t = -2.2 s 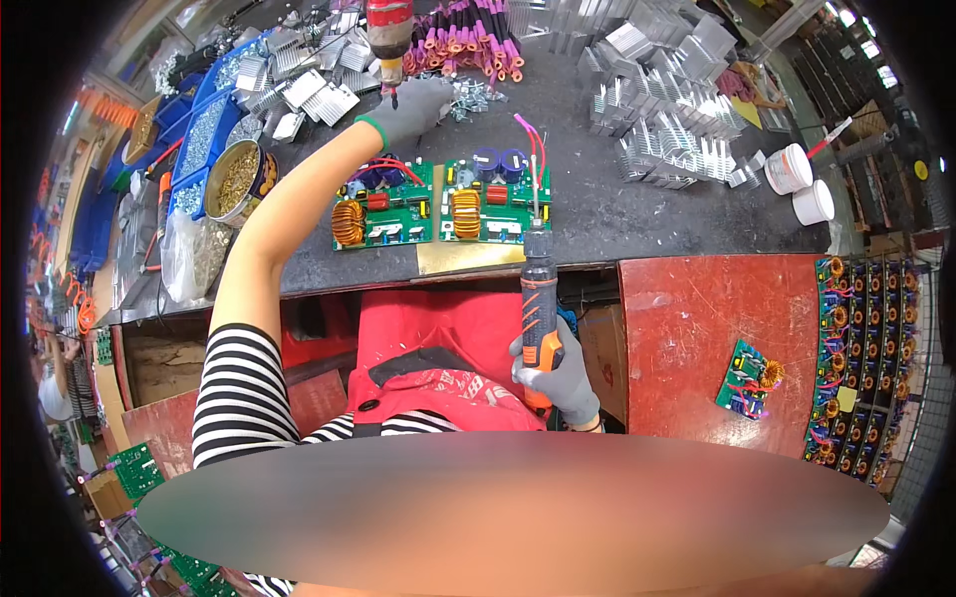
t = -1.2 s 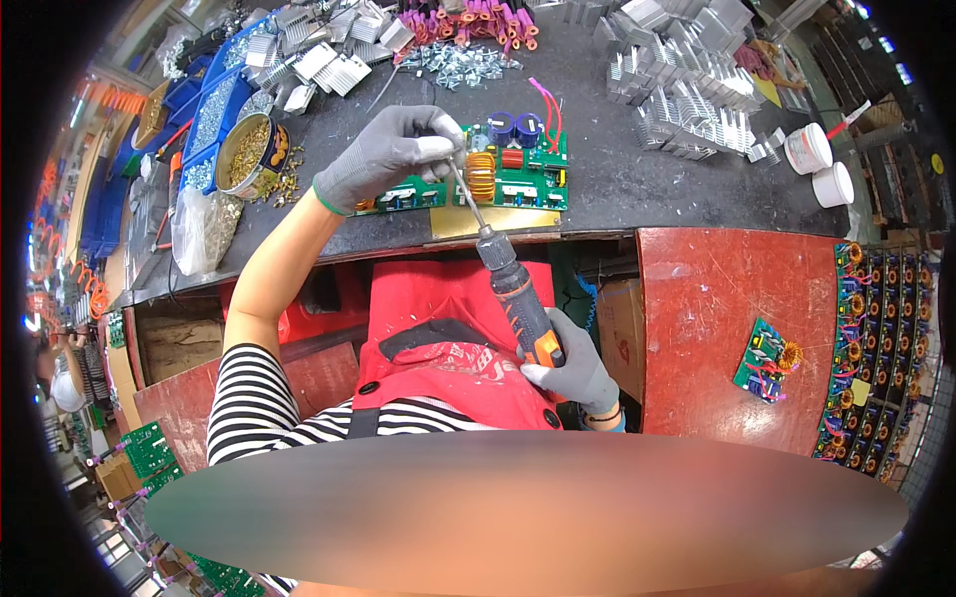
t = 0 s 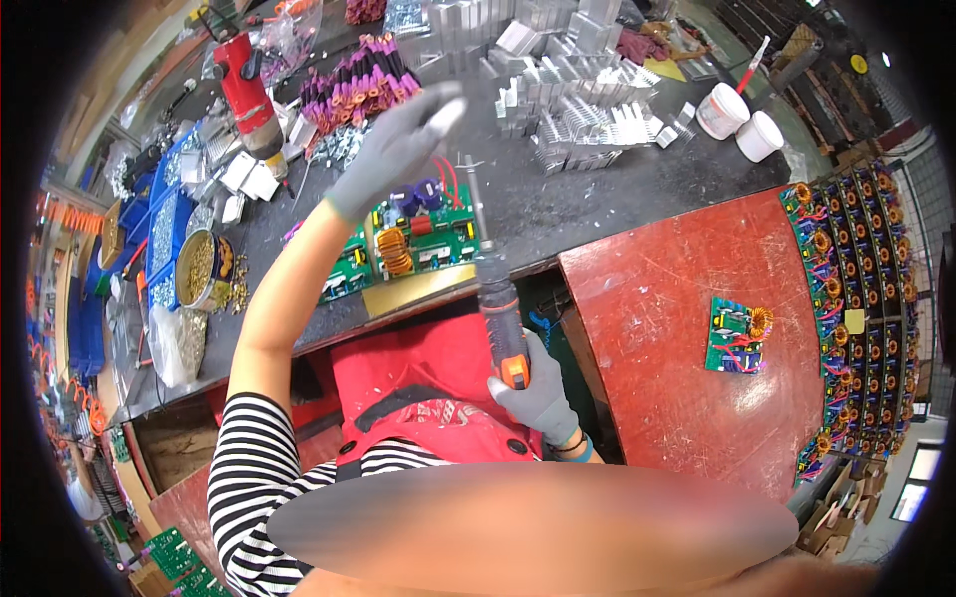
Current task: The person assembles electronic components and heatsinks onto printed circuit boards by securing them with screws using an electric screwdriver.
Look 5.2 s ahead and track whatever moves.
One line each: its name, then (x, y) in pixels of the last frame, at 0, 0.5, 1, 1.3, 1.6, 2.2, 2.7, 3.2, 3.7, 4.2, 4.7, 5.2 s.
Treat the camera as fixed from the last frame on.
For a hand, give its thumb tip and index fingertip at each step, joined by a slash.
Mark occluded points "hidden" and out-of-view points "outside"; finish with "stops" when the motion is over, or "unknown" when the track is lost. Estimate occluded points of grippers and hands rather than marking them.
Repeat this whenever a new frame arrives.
grey and orange electric screwdriver: (502, 318) (535, 313) (533, 329) (533, 341) (516, 359) (491, 366) (484, 363) (478, 348) stops
aluminium heatsink: hidden (507, 31) (433, 141) (446, 194) (456, 197) (457, 194) (456, 196) (452, 207) hidden hidden hidden hidden
screw with metal clip: (469, 164) (537, 166) (535, 159) (535, 175) (505, 204) (466, 233) (457, 233) (452, 221) (451, 219) hidden hidden hidden
left hand: (451, 117)/(455, 92) (506, 48)/(504, 17) (428, 168)/(440, 113) (434, 218)/(456, 177) (455, 212)/(461, 178) (457, 211)/(454, 186) (454, 210)/(453, 184) (455, 206)/(459, 186) (453, 208)/(456, 185) (451, 210)/(454, 187) (451, 214)/(449, 192) (441, 217)/(457, 186)
right hand: (490, 379)/(508, 330) (510, 373)/(529, 337) (511, 381)/(525, 346) (510, 395)/(523, 361) (500, 412)/(512, 373) (485, 426)/(488, 397) (480, 422)/(484, 394) (470, 407)/(480, 376) (467, 407)/(484, 358) (471, 411)/(475, 356) (475, 416)/(465, 368) (477, 419)/(466, 373)

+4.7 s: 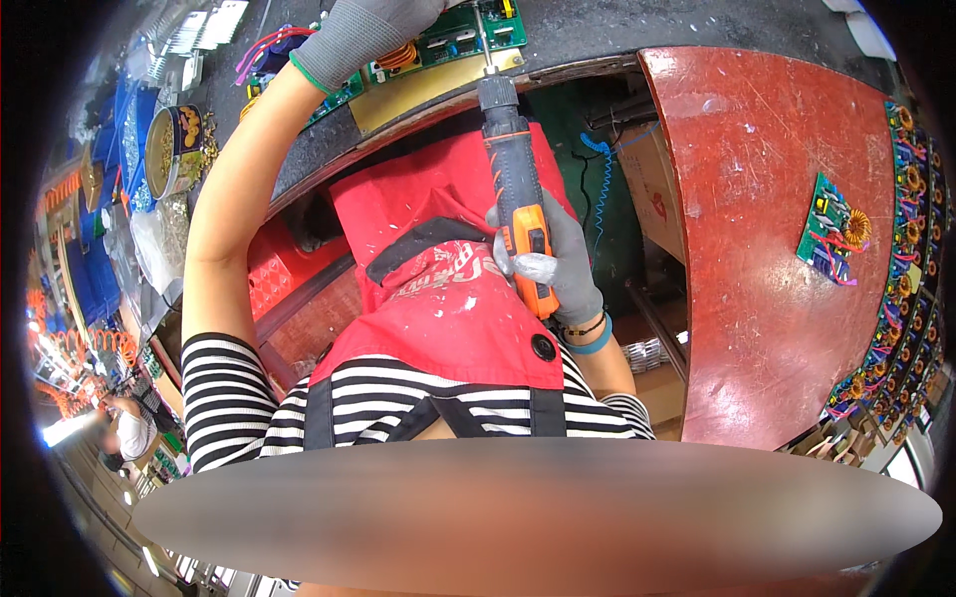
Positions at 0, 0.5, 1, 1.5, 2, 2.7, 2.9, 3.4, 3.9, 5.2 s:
grey and orange electric screwdriver: (514, 167) (515, 168) (515, 169) (522, 161) (539, 153) (555, 170) (551, 164) (508, 188) (512, 193) (599, 154)
screw with metal clip: hidden hidden hidden hidden hidden hidden hidden (370, 0) (363, 7) outside
left hand: outside outside outside outside outside outside outside outside (339, 12)/outside unknown
right hand: (514, 265)/(503, 195) (518, 270)/(504, 201) (504, 269)/(522, 178) (517, 256)/(537, 165) (565, 242)/(527, 190) (570, 262)/(542, 208) (566, 257)/(540, 201) (546, 292)/(503, 207) (557, 302)/(503, 199) (571, 246)/(585, 151)

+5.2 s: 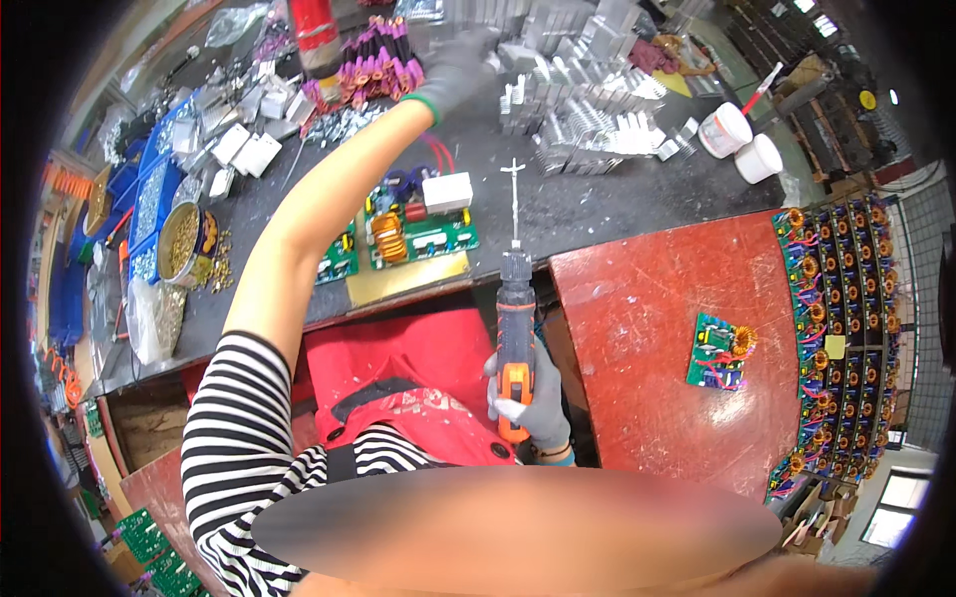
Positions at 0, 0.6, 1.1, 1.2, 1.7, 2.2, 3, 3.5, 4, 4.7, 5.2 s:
grey and orange electric screwdriver: (515, 336) (513, 330) (482, 347) (480, 347) (459, 360) (432, 371) (407, 369) (408, 370) (411, 365) (384, 368) (373, 363)
aluminium heatsink: hidden (430, 95) (368, 161) (364, 162) (332, 217) (340, 216) (342, 218) (335, 232) hidden hidden hidden
screw with metal clip: (514, 167) (506, 162) (453, 174) (454, 175) (420, 192) (383, 214) (353, 228) (360, 229) (368, 226) (333, 245) hidden
left hand: (500, 63)/(500, 29) (445, 92)/(454, 76) (372, 174)/(372, 144) (360, 179)/(357, 142) (335, 226)/(336, 184) (346, 219)/(352, 185) (346, 218)/(349, 191) (333, 231)/(340, 193) (338, 223)/(346, 184) (323, 228)/(342, 185) (323, 223)/(334, 193)
right hand: (496, 401)/(506, 334) (496, 400)/(501, 339) (470, 419)/(469, 357) (470, 421)/(469, 360) (452, 430)/(451, 369) (430, 438)/(425, 382) (407, 437)/(404, 380) (406, 437)/(404, 380) (406, 436)/(404, 380) (390, 432)/(384, 381) (378, 426)/(372, 379)

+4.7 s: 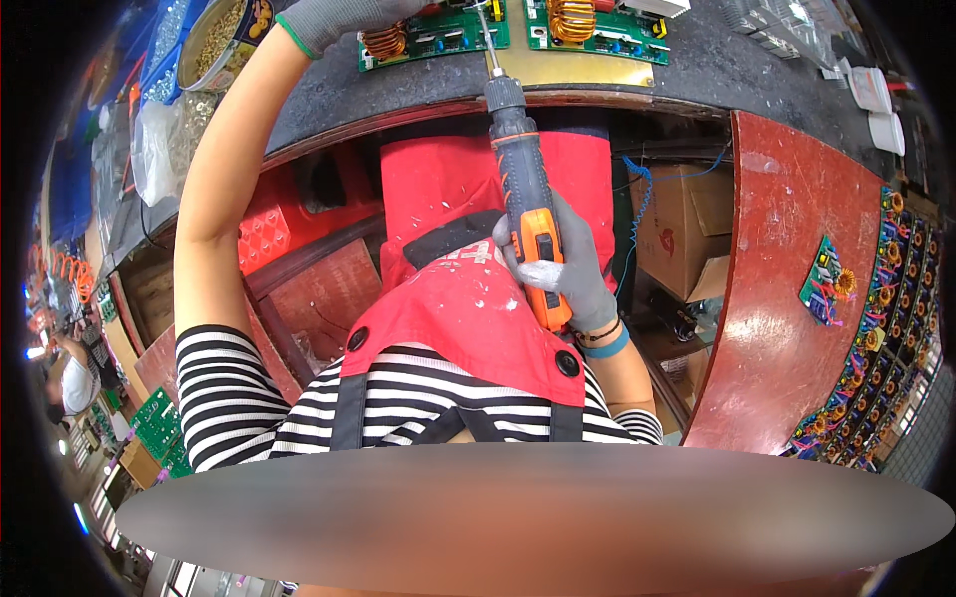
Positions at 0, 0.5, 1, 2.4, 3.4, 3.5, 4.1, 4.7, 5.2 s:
grey and orange electric screwdriver: (523, 179) (507, 171) (496, 172) (491, 170) (483, 167) (483, 167) (477, 167) (516, 149) (674, 190)
left hand: outside outside outside outside outside outside outside outside (591, 308)/(604, 226)
right hand: (523, 269)/(512, 197) (503, 258)/(496, 193) (481, 256)/(480, 202) (462, 261)/(500, 173) (457, 248)/(478, 172) (457, 248)/(479, 172) (454, 245)/(475, 166) (512, 229)/(502, 176) (662, 251)/(656, 137)

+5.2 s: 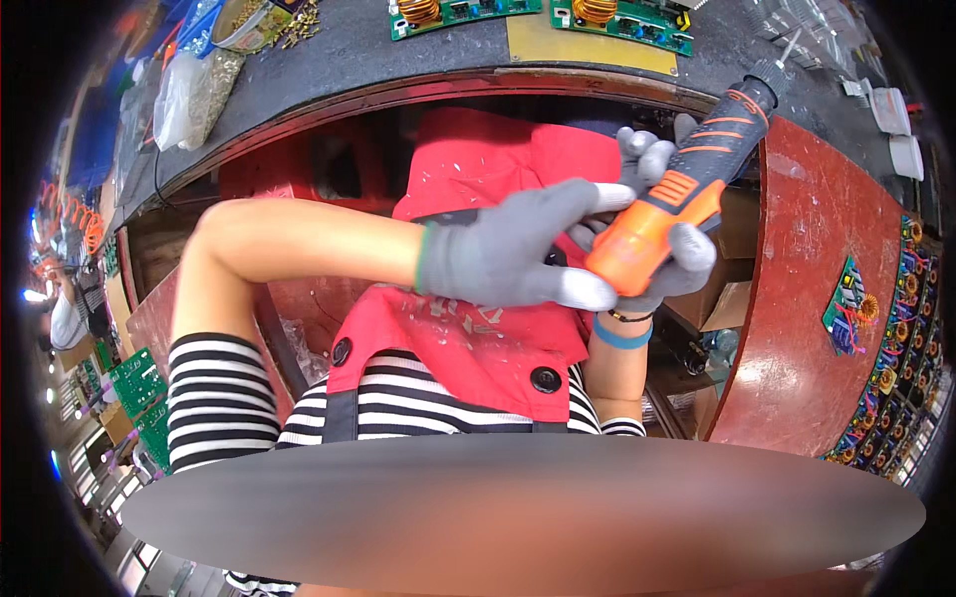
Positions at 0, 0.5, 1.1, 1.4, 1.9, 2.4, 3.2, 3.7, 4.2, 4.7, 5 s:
grey and orange electric screwdriver: (699, 172) (745, 183) (557, 131) (548, 125) (548, 125) (528, 130) (531, 132) (652, 123) (637, 125) (558, 138) (540, 132)
green circuit board with copper coil: (462, 7) (462, 7) outside outside outside outside outside outside outside outside outside
left hand: (601, 298)/(621, 210) (656, 301)/(655, 217) outside outside outside outside outside (573, 210)/(585, 183) (572, 245)/(580, 223) outside outside
right hand: (686, 235)/(680, 119) (742, 262)/(737, 133) (568, 218)/(543, 150) (564, 211)/(537, 149) (564, 210)/(535, 146) (519, 210)/(523, 152) (524, 212)/(522, 154) (682, 205)/(607, 93) (675, 204)/(588, 102) (561, 224)/(541, 159) (549, 215)/(529, 156)

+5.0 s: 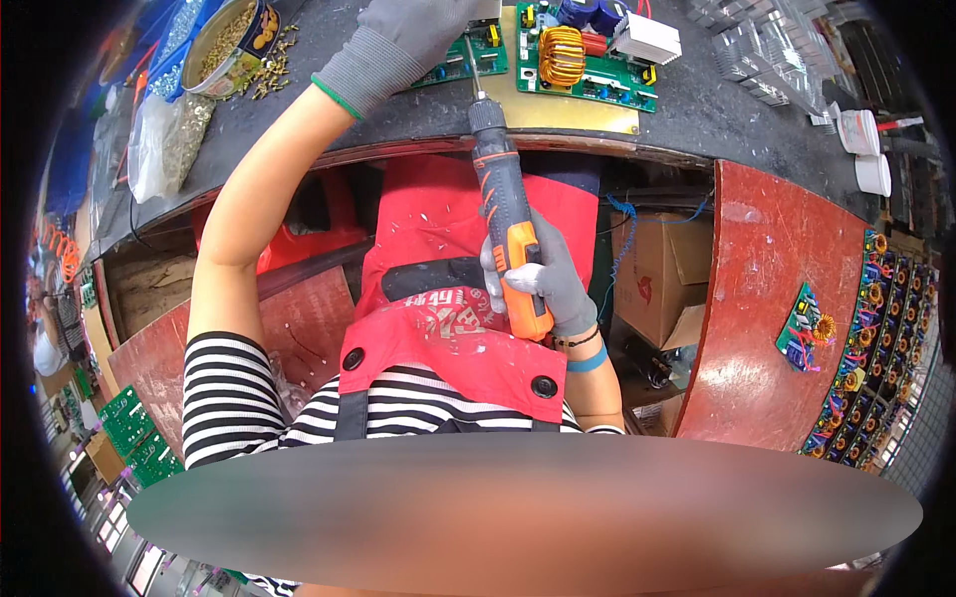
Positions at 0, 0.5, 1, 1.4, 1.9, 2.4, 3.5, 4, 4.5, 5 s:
grey and orange electric screwdriver: (503, 197) (507, 197) (497, 195) (501, 191) (508, 192) (516, 218) (511, 195) stops
aluminium heatsink: (485, 7) (486, 8) (486, 9) (486, 10) (486, 2) outside stops
left hand: (456, 15)/outside (452, 15)/outside (469, 16)/outside (458, 15)/outside (453, 13)/outside outside outside outside outside outside
right hand: (511, 280)/(493, 218) (519, 276)/(497, 214) (485, 277)/(492, 213) (488, 268)/(493, 209) (546, 254)/(471, 201) (543, 298)/(491, 228) (518, 270)/(499, 210) (515, 264)/(504, 205) (481, 261)/(497, 207) (492, 258)/(499, 199)

